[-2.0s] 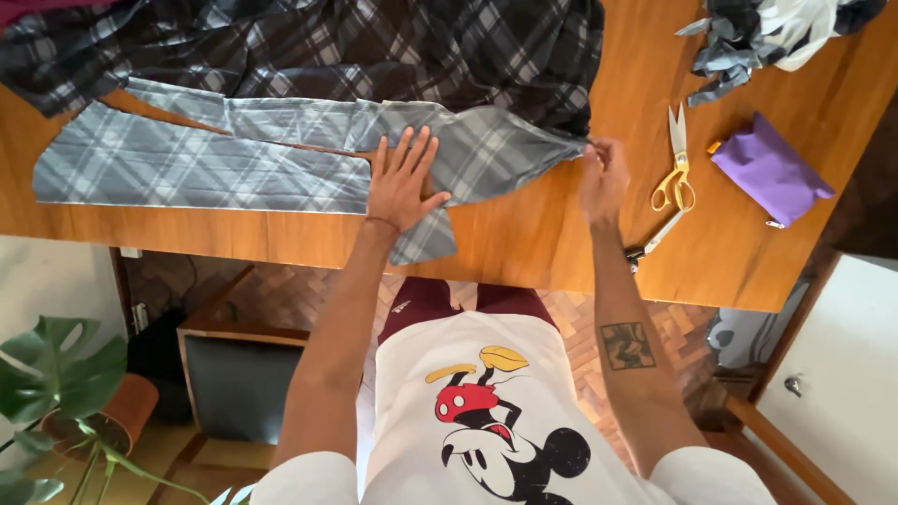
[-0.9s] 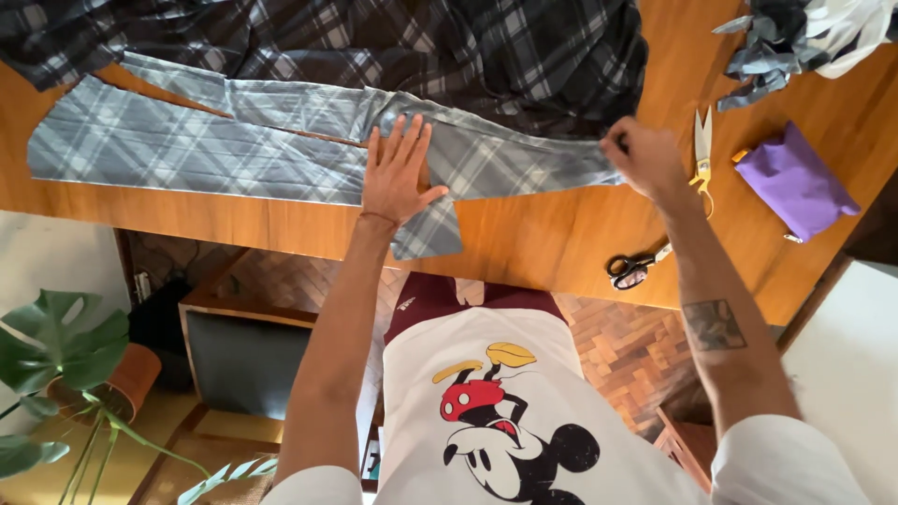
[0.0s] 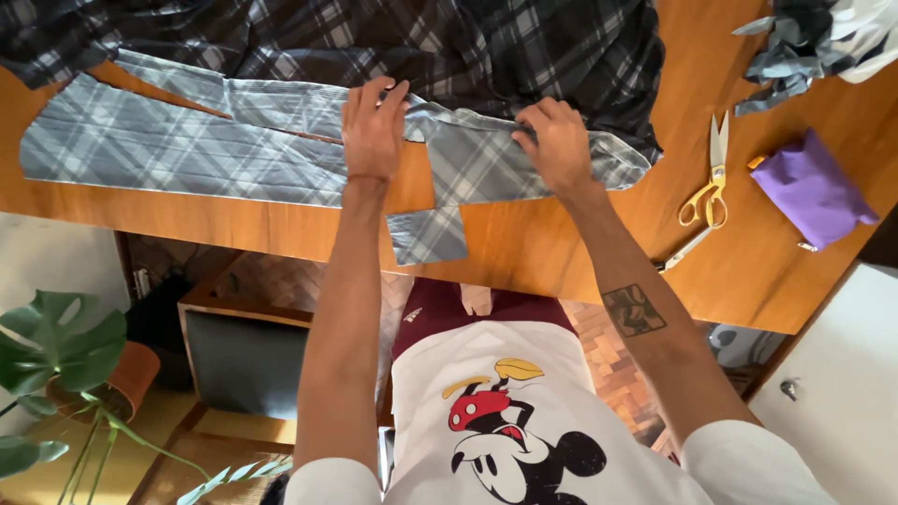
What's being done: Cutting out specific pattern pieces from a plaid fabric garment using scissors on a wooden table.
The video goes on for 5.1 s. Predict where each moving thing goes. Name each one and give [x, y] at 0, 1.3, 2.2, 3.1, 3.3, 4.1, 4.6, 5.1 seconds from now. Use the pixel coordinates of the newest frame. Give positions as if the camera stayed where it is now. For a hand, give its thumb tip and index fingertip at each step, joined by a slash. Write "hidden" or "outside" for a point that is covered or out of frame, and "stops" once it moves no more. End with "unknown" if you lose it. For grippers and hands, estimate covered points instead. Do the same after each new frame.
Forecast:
small gray plaid fabric piece: [428, 236] [428, 236] [447, 232] [472, 167] stops
left hand: [406, 107]/[406, 86] [403, 192]/[394, 176] [422, 233]/[414, 230] [439, 155]/[429, 142] [437, 155]/[423, 144] [443, 193]/[441, 190] [438, 200]/[441, 194] [437, 202]/[439, 197]
right hand: [515, 136]/[522, 126] [498, 197]/[501, 168] [476, 223]/[483, 219] [505, 151]/[521, 131] [507, 151]/[522, 132] [508, 183]/[510, 180] [508, 194]/[512, 193] [508, 195]/[511, 195]

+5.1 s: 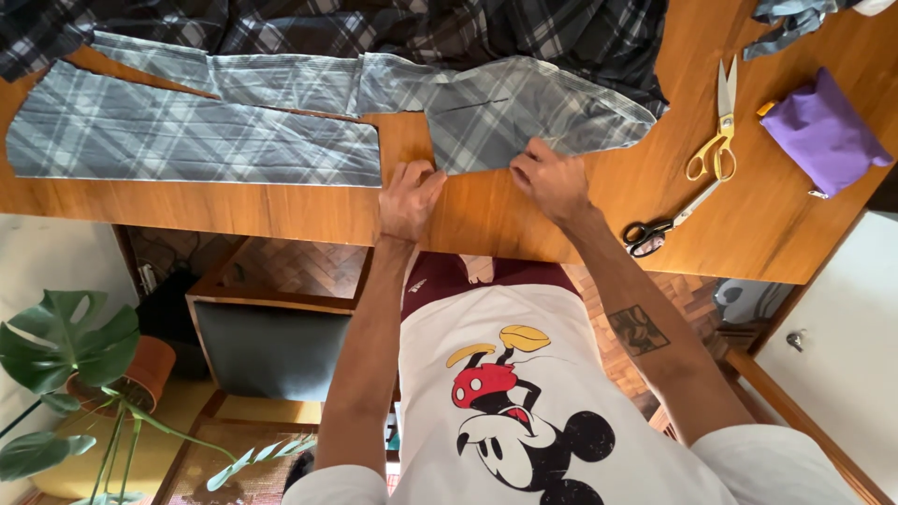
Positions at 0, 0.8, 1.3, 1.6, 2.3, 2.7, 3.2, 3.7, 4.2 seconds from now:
black-handled scissors: [671, 223] [671, 223] [671, 223] [671, 223] [671, 223] [690, 220] [646, 258] [483, 258] [469, 222]
left hand: [440, 179]/[442, 173] [441, 127]/[431, 107] [442, 123]/[434, 113] [442, 138]/[435, 120] [467, 215]/[463, 197] [454, 256]/[448, 247] [456, 239]/[450, 230] [446, 206]/[438, 189] [440, 176]/[441, 167]
right hand: [516, 168]/[518, 168] [501, 181]/[506, 162] [491, 188]/[491, 160] [493, 189]/[494, 159] [729, 173]/[743, 166] [653, 240]/[679, 245] [632, 278]/[647, 283] [491, 268]/[479, 299] [468, 235]/[468, 257]

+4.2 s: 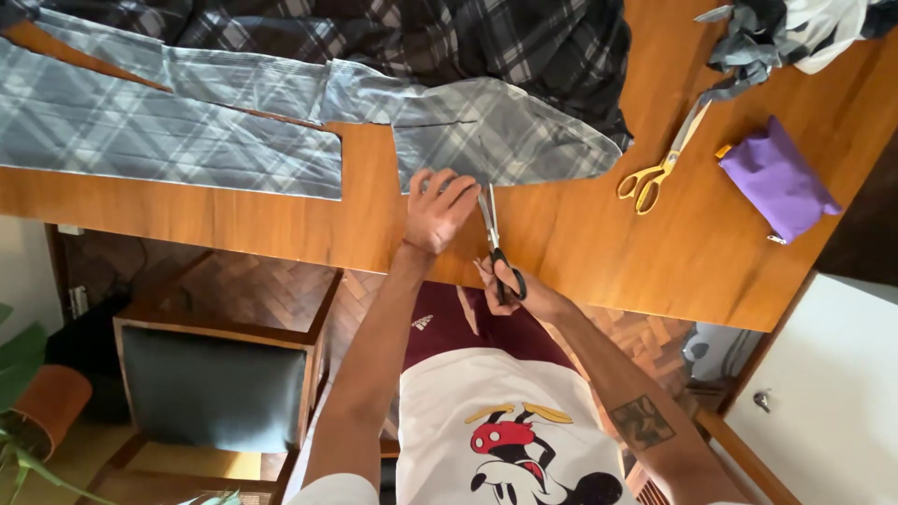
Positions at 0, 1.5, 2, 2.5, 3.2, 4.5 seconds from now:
black-handled scissors: [495, 247] [495, 236] [496, 233] [498, 235] [498, 231] [498, 223]
left hand: [472, 197]/[474, 187] [471, 198]/[476, 184] [472, 201]/[478, 186] [475, 202]/[478, 187] [473, 197]/[474, 188] [490, 219]/[485, 191]
right hand: [499, 260]/[494, 283] [482, 255]/[484, 262] [485, 250]/[486, 261] [485, 250]/[482, 259] [486, 249]/[486, 260] [486, 237]/[489, 253]

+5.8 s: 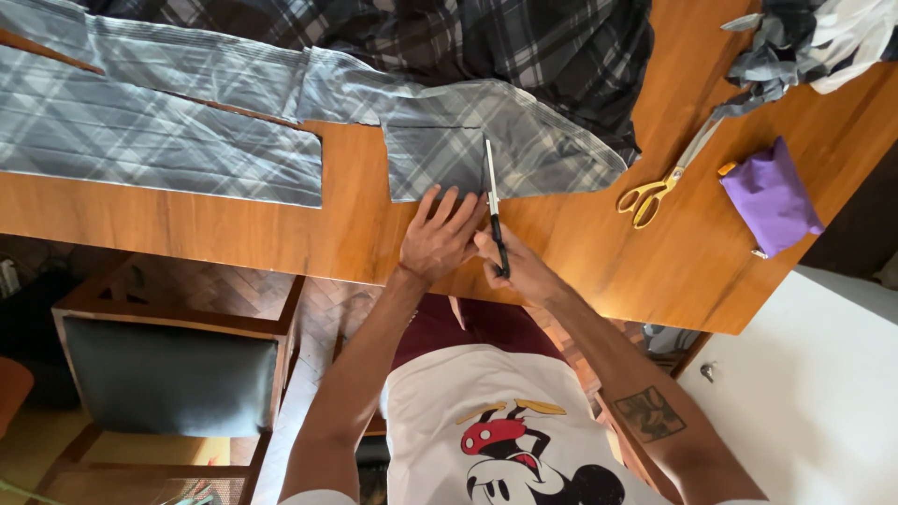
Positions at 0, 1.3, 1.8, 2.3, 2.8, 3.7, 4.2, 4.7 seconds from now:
black-handled scissors: [494, 210] [490, 186] [523, 141] [559, 44] [560, 40] [554, 29] [539, 26] [531, 20]
left hand: [483, 233]/[483, 197] [486, 233]/[475, 205] [481, 202]/[472, 160] [486, 171]/[476, 117] [487, 175]/[481, 122] stops
right hand: [482, 236]/[482, 248] [484, 213]/[477, 222] [524, 169]/[533, 177] [574, 82]/[600, 66] [578, 78]/[611, 56] [575, 68]/[609, 56] [563, 71]/[591, 43] [552, 63]/[582, 39]

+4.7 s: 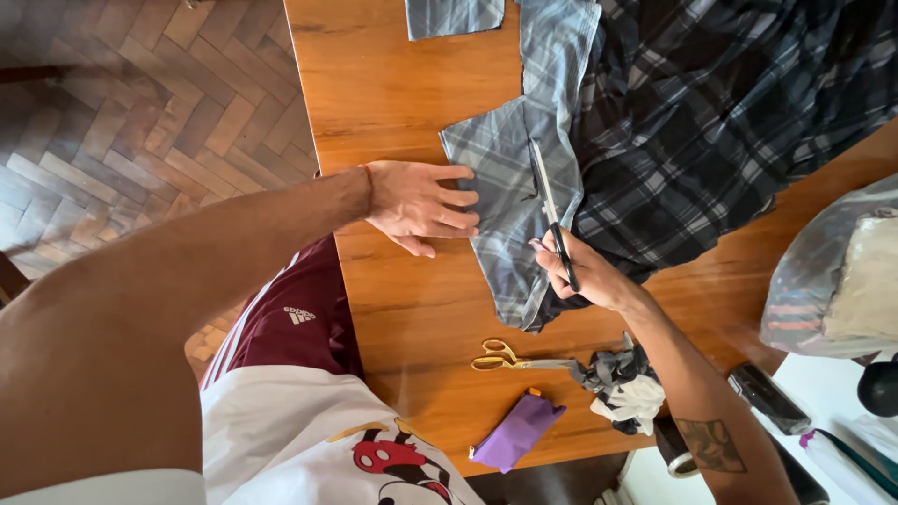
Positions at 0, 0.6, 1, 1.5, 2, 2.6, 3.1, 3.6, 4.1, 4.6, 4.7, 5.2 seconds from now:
small gray plaid fabric piece: [491, 154] [491, 154] [491, 154] [491, 154] [491, 154] [491, 154] [491, 154] [491, 154] [475, 179] [429, 160] [419, 154] [260, 124]
black-handled scissors: [551, 219] [554, 205] [551, 196] [548, 192] [549, 198] [552, 200] [554, 187] [556, 170] [624, 187] [551, 326] [517, 319] [460, 298]
left hand: [433, 258]/[473, 228] [433, 257]/[475, 227] [429, 260]/[472, 230] [428, 263]/[476, 243] [463, 256]/[492, 183] [457, 259]/[487, 185] [454, 258]/[486, 185] [457, 258]/[487, 188] [461, 246]/[472, 192] [421, 178]/[412, 151] [410, 165]/[406, 151] [263, 136]/[258, 115]
right hand: [539, 253]/[555, 257] [537, 239]/[549, 245] [530, 231]/[545, 236] [535, 228]/[547, 233] [538, 231]/[542, 235] [536, 234]/[549, 239] [532, 220]/[547, 228] [534, 206]/[547, 217] [594, 255]/[578, 243] [528, 363]/[521, 369] [493, 356]/[495, 364] [435, 343]/[448, 343]

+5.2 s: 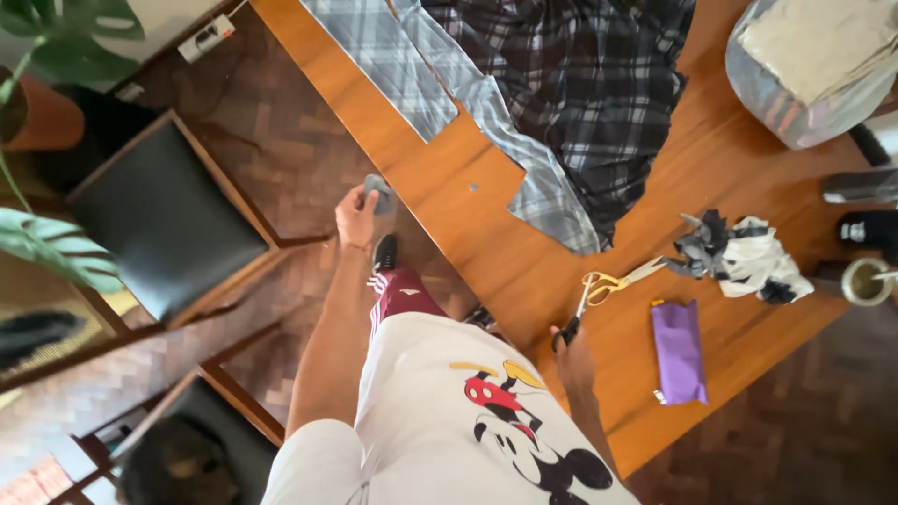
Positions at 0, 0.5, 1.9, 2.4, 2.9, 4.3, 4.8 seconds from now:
dark plaid garment: [568, 84] [568, 84] [568, 84] [568, 84] outside hidden hidden
small gray plaid fabric piece: [377, 194] [346, 183] [121, 162] [121, 162] [121, 162] hidden hidden
black-handled scissors: [578, 314] [554, 302] [552, 272] stops
left hand: [379, 190]/[374, 182] [339, 179]/[340, 170] [184, 188]/[189, 190] [342, 73]/[342, 73] [536, 109]/[555, 95] unknown
right hand: [555, 328]/[570, 330] [528, 317]/[546, 312] [366, 222]/[374, 225] [472, 235]/[477, 239] [568, 162]/[581, 157] unknown

